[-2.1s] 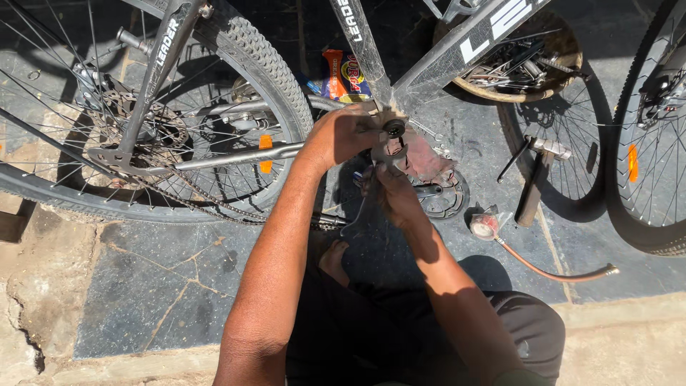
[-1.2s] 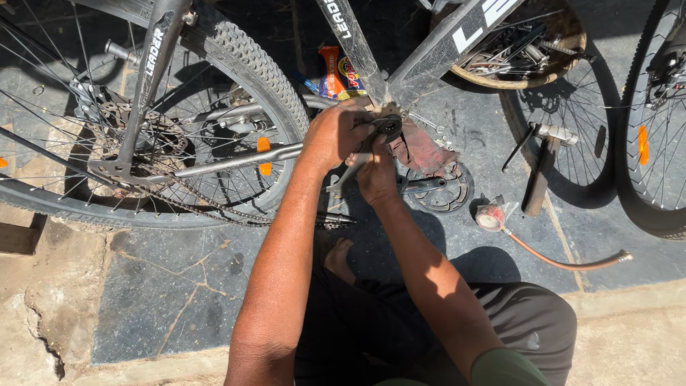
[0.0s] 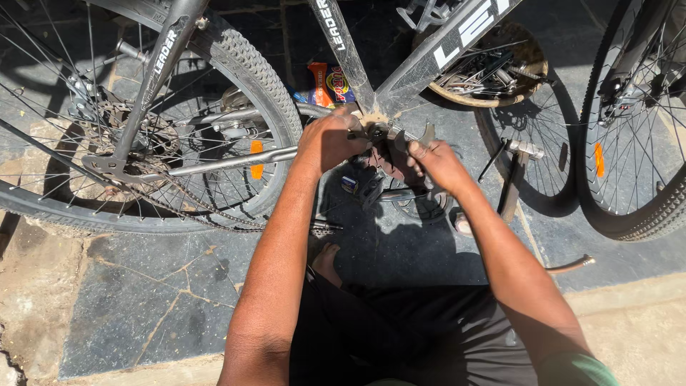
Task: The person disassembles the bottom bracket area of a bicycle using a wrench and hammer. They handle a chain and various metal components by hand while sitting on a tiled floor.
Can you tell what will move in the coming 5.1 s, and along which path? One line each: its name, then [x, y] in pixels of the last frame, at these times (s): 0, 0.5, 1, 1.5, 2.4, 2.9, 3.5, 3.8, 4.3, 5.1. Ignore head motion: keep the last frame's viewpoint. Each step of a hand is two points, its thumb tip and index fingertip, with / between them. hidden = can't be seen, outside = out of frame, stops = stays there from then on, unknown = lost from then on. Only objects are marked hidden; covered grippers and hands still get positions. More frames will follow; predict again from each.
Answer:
flat steel double-ended wrench: [424, 169] [381, 174] [381, 174] [382, 173] [463, 113] [345, 185] [344, 155] [344, 156] [344, 173] [411, 191]
left hand: [364, 147]/[358, 135] [360, 142]/[354, 130] [360, 142]/[354, 131] [359, 143]/[354, 135] [365, 142]/[357, 123] [370, 138]/[360, 133] [367, 132]/[363, 130] [369, 131]/[363, 129] [372, 132]/[363, 119] [363, 139]/[359, 131]
right hand: [410, 145]/[413, 165] [377, 146]/[363, 157] [375, 143]/[367, 162] [373, 144]/[366, 162] [403, 142]/[429, 133] [373, 151]/[347, 173] [373, 142]/[347, 124] [373, 141]/[350, 123] [359, 151]/[345, 158] [396, 172]/[395, 187]

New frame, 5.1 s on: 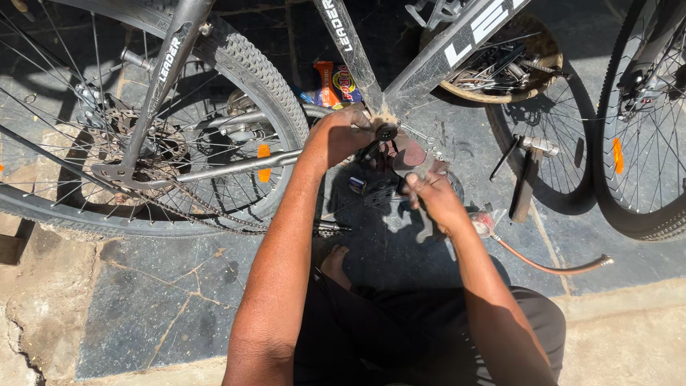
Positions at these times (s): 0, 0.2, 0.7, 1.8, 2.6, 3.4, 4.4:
flat steel double-ended wrench: [421, 193] [349, 181] [352, 156] [352, 172] [409, 183] [384, 167] [404, 200]
right hand: [406, 174]/[405, 189] [365, 166]/[345, 174] [373, 142]/[352, 131] [367, 150]/[350, 158] [394, 160]/[393, 173] [379, 149]/[369, 151] [407, 179]/[389, 192]

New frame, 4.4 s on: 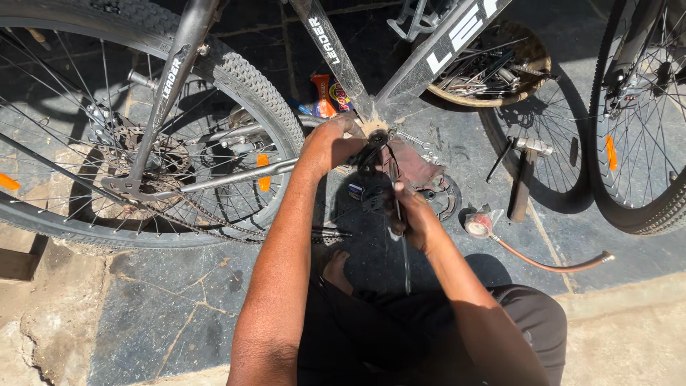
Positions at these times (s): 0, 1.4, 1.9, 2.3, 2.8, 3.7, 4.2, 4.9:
flat steel double-ended wrench: [398, 202] [395, 175] [396, 174] [404, 172] [394, 178] [397, 176] [401, 175] [406, 174]
right hand: [399, 180]/[383, 195] [391, 162]/[382, 178] [391, 160]/[385, 176] [394, 161]/[392, 177] [390, 166]/[381, 182] [392, 166]/[386, 180] [393, 164]/[390, 178] [395, 160]/[391, 176]

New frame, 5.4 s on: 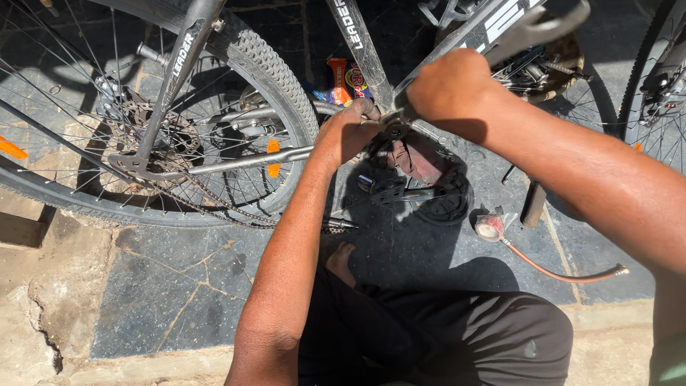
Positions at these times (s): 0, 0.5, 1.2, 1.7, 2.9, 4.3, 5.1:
flat steel double-ended wrench: [477, 66] [397, 179] [395, 179] [388, 180] [413, 177] [402, 170] [399, 173]
left hand: [380, 128]/[371, 122] [374, 123]/[371, 123] [374, 140]/[375, 134] [374, 136]/[373, 132] [383, 141]/[374, 129] [378, 142]/[370, 139] [378, 143]/[371, 138]
right hand: [422, 104]/[432, 104] [389, 181]/[393, 187] [386, 162]/[379, 169] [385, 160]/[377, 163] [402, 169]/[403, 177] [392, 153]/[395, 159] [391, 156]/[395, 164]

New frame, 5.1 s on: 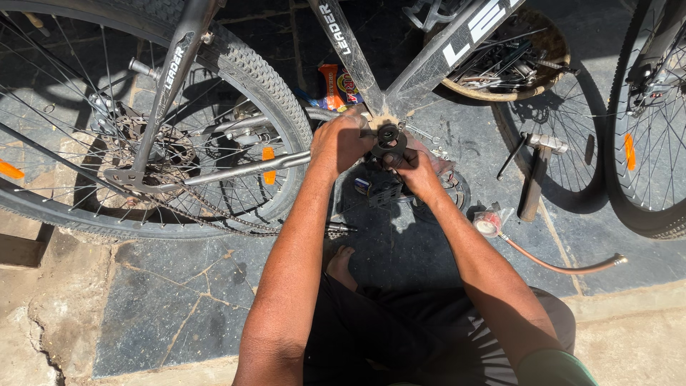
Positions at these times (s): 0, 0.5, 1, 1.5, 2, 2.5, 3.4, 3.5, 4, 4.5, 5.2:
flat steel double-ended wrench: [394, 174] [477, 109] [418, 176] [350, 162] [352, 166] [352, 166] [354, 168] [356, 174] [445, 63] [378, 197] [364, 175]
left hand: [372, 145]/[365, 140] [370, 141]/[362, 119] [374, 134]/[366, 134] [373, 140]/[364, 130] [377, 136]/[370, 123] [371, 135]/[367, 123] [376, 138]/[368, 122] [379, 138]/[369, 119] [372, 132]/[360, 111] [376, 134]/[367, 131] [371, 138]/[365, 126]
right hand: [386, 158]/[390, 165] [417, 139]/[436, 131] [409, 152]/[403, 167] [367, 144]/[352, 132] [369, 141]/[352, 140] [370, 140]/[356, 139] [368, 146]/[355, 154] [363, 152]/[355, 163] [418, 116]/[426, 108] [386, 169]/[378, 181] [373, 148]/[362, 151]

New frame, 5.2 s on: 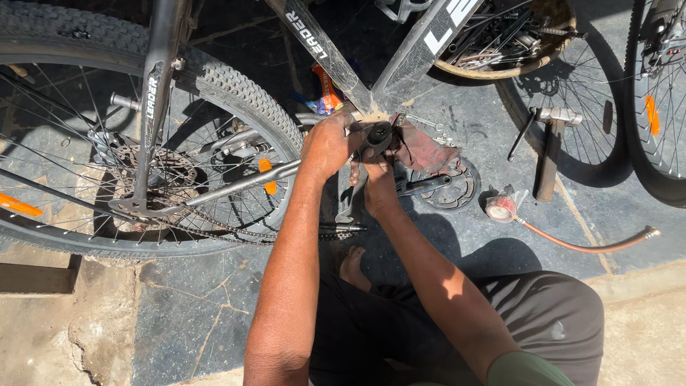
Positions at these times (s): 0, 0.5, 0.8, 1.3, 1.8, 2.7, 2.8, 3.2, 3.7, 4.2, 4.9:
flat steel double-ended wrench: [361, 178] [372, 180] [455, 68] [412, 174] [349, 174] [350, 172] [350, 173] [357, 174] stops
right hand: [367, 149]/[357, 153] [370, 154]/[367, 159] [411, 117]/[437, 114] [406, 160]/[405, 163] [365, 146]/[350, 153] stops

